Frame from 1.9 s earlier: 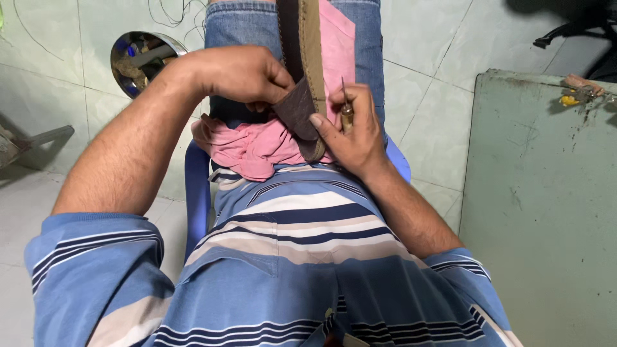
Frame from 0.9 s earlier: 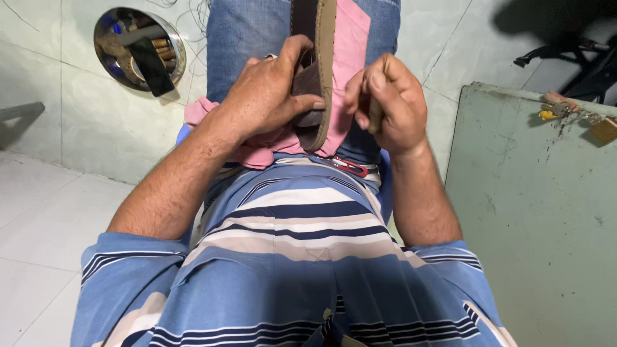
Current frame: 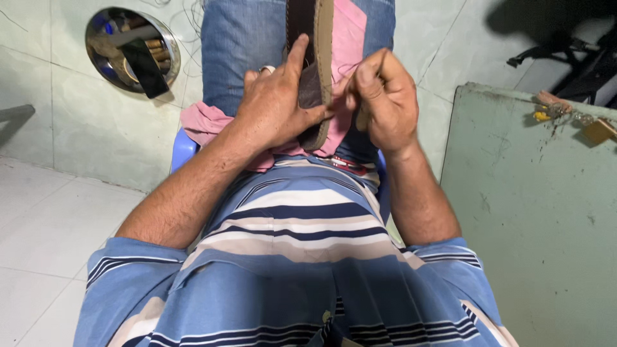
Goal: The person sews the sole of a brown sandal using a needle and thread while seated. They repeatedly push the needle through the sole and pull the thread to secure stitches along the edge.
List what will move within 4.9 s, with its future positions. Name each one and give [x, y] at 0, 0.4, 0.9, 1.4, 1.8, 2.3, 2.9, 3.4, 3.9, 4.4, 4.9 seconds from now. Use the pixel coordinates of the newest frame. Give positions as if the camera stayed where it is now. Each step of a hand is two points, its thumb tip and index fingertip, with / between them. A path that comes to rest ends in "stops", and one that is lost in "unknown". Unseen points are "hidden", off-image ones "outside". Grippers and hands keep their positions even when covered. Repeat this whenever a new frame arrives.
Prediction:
wooden-handled sewing awl: [363, 111] [359, 103] [400, 77] [460, 74] [392, 96] [363, 113] [350, 119] [354, 123] [351, 121] [348, 119] [535, 128]
dark sewing thread: [342, 73] [343, 80] [344, 89] [360, 65] [356, 70] [357, 74] [357, 74] [357, 74] [357, 74] [357, 74] [339, 107]
left hand: [334, 112]/[301, 34] [337, 112]/[303, 40] [327, 122]/[299, 43] [327, 84]/[300, 40] [318, 93]/[303, 37] [312, 46]/[303, 41] [305, 111]/[304, 40] [306, 108]/[304, 40] [305, 109]/[304, 40] [307, 109]/[306, 39] [284, 75]/[303, 65]
right hand: [362, 68]/[356, 85] [331, 97]/[336, 111] [375, 57]/[376, 75] [452, 59]/[461, 41] [376, 93]/[388, 68] [354, 111]/[352, 82] [338, 113]/[330, 92] [342, 118]/[335, 97] [338, 114]/[331, 96] [334, 110]/[328, 90] [599, 100]/[571, 113]

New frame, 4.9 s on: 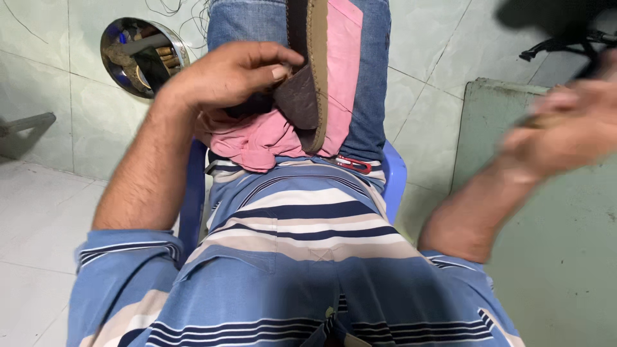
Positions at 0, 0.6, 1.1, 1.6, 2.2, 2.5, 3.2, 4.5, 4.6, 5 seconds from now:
wooden-handled sewing awl: [545, 120] [350, 106] [353, 113] [395, 81] [420, 103] [434, 63] [483, 93] [355, 131] [349, 135] [348, 133]
dark sewing thread: [342, 104] [313, 78] [276, 45] [343, 86] [357, 113] [363, 92] [359, 71] stops
left hand: [284, 72]/[303, 62] [306, 62]/[291, 58] [245, 7]/[251, 16] [333, 119]/[303, 54] [323, 117]/[303, 57] [323, 116]/[300, 51] [335, 101]/[300, 54] [302, 72]/[303, 62] stops
right hand: [612, 87]/[583, 102] [319, 116]/[342, 92] [329, 119]/[338, 115] [385, 81]/[382, 97] [404, 93]/[403, 110] [428, 47]/[427, 43] [464, 83]/[490, 55] [342, 123]/[337, 98] [333, 126]/[330, 104] [334, 125]/[330, 104]

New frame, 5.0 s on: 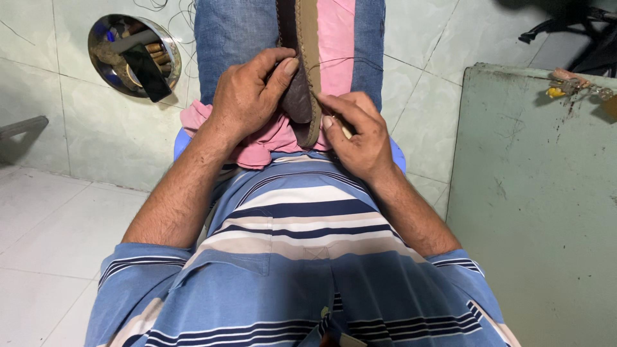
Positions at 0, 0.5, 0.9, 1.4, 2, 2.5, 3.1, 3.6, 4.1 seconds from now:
wooden-handled sewing awl: [342, 125] [342, 126] [342, 125] [345, 126] [345, 122] [340, 122] [568, 91] [343, 105] [371, 99]
dark sewing thread: [347, 58] [347, 58] [347, 58] [347, 58] [347, 58] [347, 58] [355, 87] [329, 90] [335, 91]
left hand: [293, 66]/[292, 54] [293, 66]/[293, 53] [293, 66]/[294, 54] [293, 66]/[294, 56] [293, 66]/[294, 55] [294, 65]/[293, 55] [282, 75]/[290, 69] [260, 60]/[252, 55] [325, 108]/[287, 41]
right hand: [328, 118]/[322, 96] [329, 118]/[323, 96] [328, 115]/[323, 93] [333, 117]/[328, 91] [333, 114]/[327, 88] [330, 113]/[325, 87] [598, 103]/[595, 75] [315, 107]/[330, 84] [345, 100]/[353, 112]

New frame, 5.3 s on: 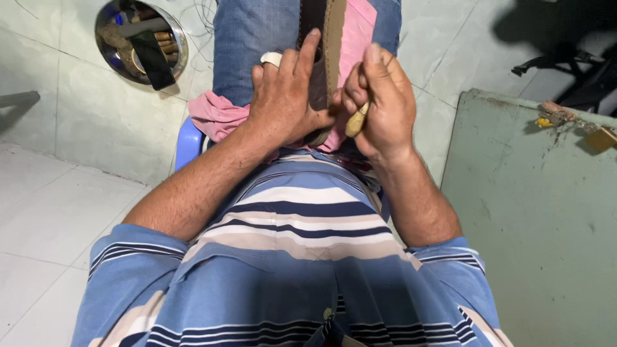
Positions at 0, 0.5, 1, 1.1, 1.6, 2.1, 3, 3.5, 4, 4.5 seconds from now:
wooden-handled sewing awl: [360, 114] [439, 44] [370, 82] [365, 90] [375, 84] [381, 81] [369, 115] [363, 106] [357, 98] [360, 100]
dark sewing thread: [337, 91] [359, 71] [351, 76] [350, 77] [343, 80] [344, 81] [361, 76] [369, 81] [338, 93] [283, 64]
left hand: [342, 104]/[311, 31] [342, 118]/[310, 32] [345, 114]/[311, 32] [344, 113]/[312, 33] [341, 126]/[313, 35] [341, 124]/[313, 35] [326, 110]/[318, 48] [292, 71]/[313, 66] [289, 58]/[271, 61] [276, 31]/[271, 50]
right hand: [373, 48]/[366, 79] [428, 17]/[416, 19] [341, 74]/[349, 49] [335, 83]/[345, 52] [355, 68]/[355, 52] [354, 74]/[370, 49] [357, 105]/[351, 90] [572, 112]/[596, 102] [325, 105]/[349, 85] [329, 103]/[350, 101]

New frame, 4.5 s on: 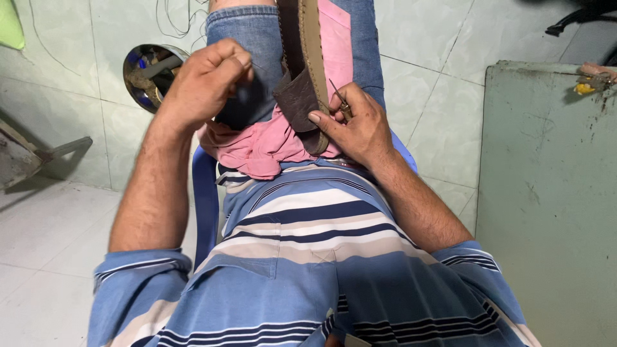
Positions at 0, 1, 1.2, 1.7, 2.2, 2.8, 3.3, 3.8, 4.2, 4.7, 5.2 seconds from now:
wooden-handled sewing awl: [344, 108] [362, 103] [363, 117] [358, 97] [364, 88] [379, 73] [447, 62] [358, 114] [346, 139] [352, 132] [346, 136]
dark sewing thread: [264, 87] [331, 113] [331, 119] [326, 99] [329, 104] [337, 86] [336, 36] stops
left hand: [247, 60]/[245, 79] [321, 120]/[290, 43] [321, 118]/[291, 45] [336, 120]/[291, 39] [329, 122]/[289, 42] [332, 124]/[288, 42] [306, 97]/[289, 51] [311, 97]/[290, 52] [297, 89]/[293, 65] stops
right hand: [314, 116]/[335, 111] [341, 106]/[349, 113] [342, 117]/[350, 122] [360, 45]/[361, 64] [345, 57]/[354, 69] [364, 26]/[368, 37] [428, 44]/[431, 26] [356, 120]/[350, 90] [334, 132]/[325, 111] [338, 125]/[331, 104] [332, 128]/[323, 108]

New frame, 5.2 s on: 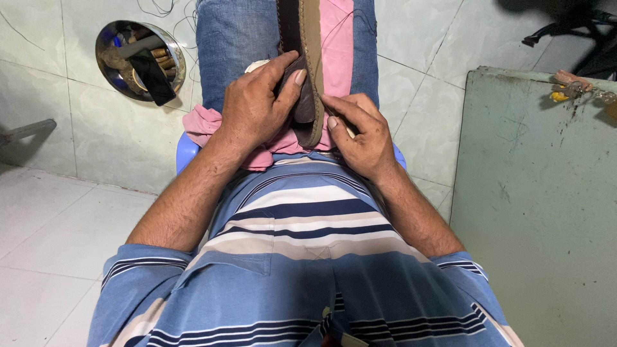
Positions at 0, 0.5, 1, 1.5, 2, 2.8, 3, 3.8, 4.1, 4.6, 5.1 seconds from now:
brown sandal: [306, 69] [305, 73] [303, 73] [302, 72] [303, 72] [302, 71] [301, 71] [301, 65] [302, 65] [305, 54] [301, 65]
wooden-handled sewing awl: [347, 127] [350, 123] [345, 125] [352, 112] [341, 118] [350, 113] [467, 97] [347, 105] [345, 108] [347, 118] [344, 117]
dark sewing thread: [341, 21] [341, 21] [341, 21] [341, 21] [341, 21] [331, 86] [376, 74] [317, 92] hidden hidden hidden
left hand: [300, 76]/[295, 53] [315, 101]/[300, 52] [313, 105]/[298, 52] [312, 105]/[296, 51] [313, 104]/[297, 52] [313, 104]/[297, 52] [309, 104]/[295, 51] [271, 86]/[266, 80] [270, 76]/[259, 69] [293, 75]/[297, 55] [290, 101]/[288, 118]
right hand: [333, 118]/[325, 97] [338, 110]/[333, 83] [333, 119]/[326, 94] [344, 113]/[340, 84] [334, 118]/[325, 90] [338, 109]/[344, 74] [502, 74]/[523, 32] [311, 121]/[334, 81] [317, 123]/[334, 86] [320, 129]/[336, 90] [319, 130]/[334, 93]

